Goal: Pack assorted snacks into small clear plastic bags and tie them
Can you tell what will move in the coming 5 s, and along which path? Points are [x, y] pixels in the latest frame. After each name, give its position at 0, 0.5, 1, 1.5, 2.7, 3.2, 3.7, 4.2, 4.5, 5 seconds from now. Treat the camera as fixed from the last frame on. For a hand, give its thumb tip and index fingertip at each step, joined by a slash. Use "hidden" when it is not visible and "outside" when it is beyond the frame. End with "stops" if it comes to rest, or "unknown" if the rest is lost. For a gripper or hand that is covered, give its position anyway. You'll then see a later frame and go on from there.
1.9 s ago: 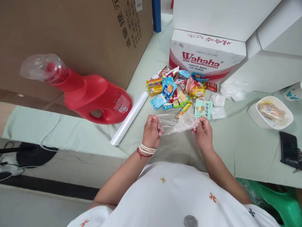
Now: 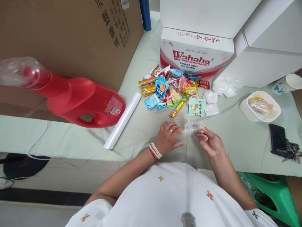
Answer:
clear plastic wrap sheet: [191, 129] [190, 126] [187, 127] [177, 131] [182, 139] [177, 140] [174, 142] [170, 148] stops
green-edged cracker packet: [174, 96] [174, 96] [174, 96] [174, 96] [174, 96] [174, 96] [174, 95] [191, 97] [183, 125] [169, 135]
left hand: [183, 139]/[181, 134] [184, 134]/[184, 134] [165, 128]/[167, 130] [161, 127]/[159, 131] [169, 131]/[164, 125] [151, 119]/[153, 126] [158, 131]/[160, 127] [168, 138]/[171, 123] [164, 136]/[171, 119] [151, 164]/[162, 158]
right hand: [201, 130]/[204, 129] [203, 130]/[206, 129] [206, 129]/[204, 128] [190, 128]/[186, 128] [191, 126]/[188, 128] [196, 123]/[193, 126] [175, 100]/[179, 99] [196, 101]/[195, 92] [191, 125]/[184, 118] [178, 138]/[172, 130]

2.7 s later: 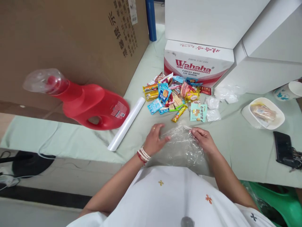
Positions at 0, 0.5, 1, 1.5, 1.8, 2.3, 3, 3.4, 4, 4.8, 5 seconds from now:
clear plastic wrap sheet: [183, 144] [178, 144] [175, 146] [171, 152] [171, 152] [171, 152] [169, 138] [168, 136] [161, 140] [170, 136] [169, 137]
green-edged cracker packet: [176, 101] [176, 101] [177, 101] [192, 103] [184, 130] [171, 139] [173, 139] [173, 139] [169, 138] stops
left hand: [170, 135]/[166, 129] [154, 123]/[155, 129] [160, 135]/[162, 131] [170, 143]/[173, 127] [166, 140]/[174, 124] [152, 168]/[163, 162] [153, 136]/[150, 135] [156, 134]/[143, 121] [148, 140]/[149, 141] [169, 139]/[164, 131] [170, 138]/[164, 134]
right hand: [193, 131]/[190, 133] [198, 128]/[195, 131] [177, 106]/[182, 104] [198, 106]/[197, 98] [192, 130]/[186, 123] [179, 143]/[174, 134] [189, 128]/[189, 130] [169, 120]/[167, 117] [183, 144]/[167, 141] [185, 133]/[185, 132] [182, 136]/[181, 137]

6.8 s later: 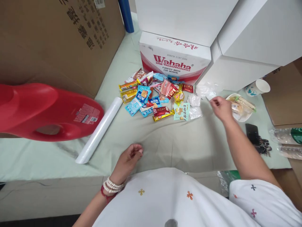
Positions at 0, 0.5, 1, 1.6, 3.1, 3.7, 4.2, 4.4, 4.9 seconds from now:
clear plastic wrap sheet: [208, 93] [204, 100] [184, 124] [168, 125] [161, 134] [168, 129] [159, 130] [159, 140] [154, 134]
left hand: [144, 150]/[142, 149] [141, 151]/[141, 151] [173, 131]/[170, 126] [159, 131]/[154, 125] [144, 129]/[142, 131] [147, 132]/[145, 128] [156, 126]/[157, 131] [155, 126]/[155, 132] [148, 126]/[151, 128]
right hand: [211, 102]/[211, 101] [204, 102]/[205, 104] [191, 125]/[193, 127] [175, 120]/[176, 115] [165, 136]/[165, 130] [183, 125]/[182, 125] [180, 116]/[178, 108] [162, 131]/[162, 128] [157, 133]/[160, 134]

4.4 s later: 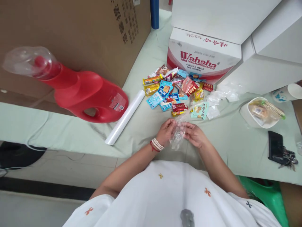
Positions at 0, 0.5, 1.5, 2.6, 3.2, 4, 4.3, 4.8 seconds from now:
clear plastic wrap sheet: [178, 134] [172, 127] [177, 132] [180, 140] [183, 137] [177, 134] [219, 108] [192, 135]
left hand: [176, 120]/[174, 126] [167, 120]/[169, 122] [160, 124]/[159, 128] [175, 126]/[172, 130] [168, 122]/[164, 128] [149, 115]/[150, 115] [164, 118]/[159, 111] [181, 135]/[182, 133]
right hand: [182, 126]/[181, 124] [176, 127]/[178, 128] [197, 135]/[195, 137] [191, 134]/[188, 133] [205, 142]/[203, 140] [208, 111]/[205, 112] [223, 135]/[223, 133] [170, 145]/[166, 142]

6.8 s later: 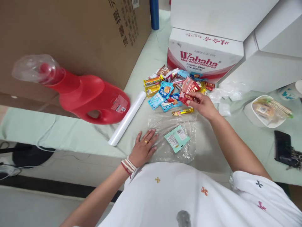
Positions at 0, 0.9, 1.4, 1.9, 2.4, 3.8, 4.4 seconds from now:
clear plastic wrap sheet: [173, 139] [173, 139] [173, 139] [173, 139] [173, 139] [171, 137] [171, 132]
mint green snack packet: [177, 139] [177, 139] [165, 133] [174, 133] [171, 137] stops
dark red snack packet: [187, 99] [175, 132] [167, 133] [171, 134] [168, 144] stops
yellow snack stick: [183, 112] [183, 112] [183, 112] [180, 113] [201, 106] [171, 130] [171, 130]
left hand: [154, 145]/[158, 134] [155, 147]/[155, 133] [150, 148]/[152, 134] [166, 139]/[175, 134] [166, 141]/[172, 129] [155, 148]/[159, 147] [157, 132]/[157, 131]
right hand: [185, 105]/[185, 97] [174, 134]/[173, 126] [173, 138]/[168, 127] [181, 115]/[176, 111] [194, 110]/[194, 104] [181, 161]/[179, 155] [183, 131]/[186, 136]

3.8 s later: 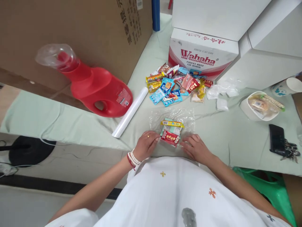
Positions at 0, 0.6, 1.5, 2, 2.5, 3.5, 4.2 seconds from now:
clear plastic wrap sheet: [173, 129] [172, 124] [174, 128] [170, 131] [168, 132] [173, 128] [287, 105]
mint green snack packet: [172, 131] [172, 131] hidden hidden hidden hidden [287, 105]
dark red snack packet: [170, 137] [170, 137] [172, 127] [167, 132] [166, 131] [171, 132] hidden
left hand: [157, 139]/[161, 138] [159, 125]/[159, 124] [169, 126]/[170, 120] [154, 137]/[158, 139] [157, 133]/[156, 136] [171, 128]/[168, 127] [162, 129]/[157, 126]
right hand: [183, 151]/[180, 146] [184, 124]/[187, 129] [175, 123]/[172, 124] [178, 137]/[167, 135] [174, 140]/[167, 137] [174, 132]/[170, 129] [286, 106]/outside

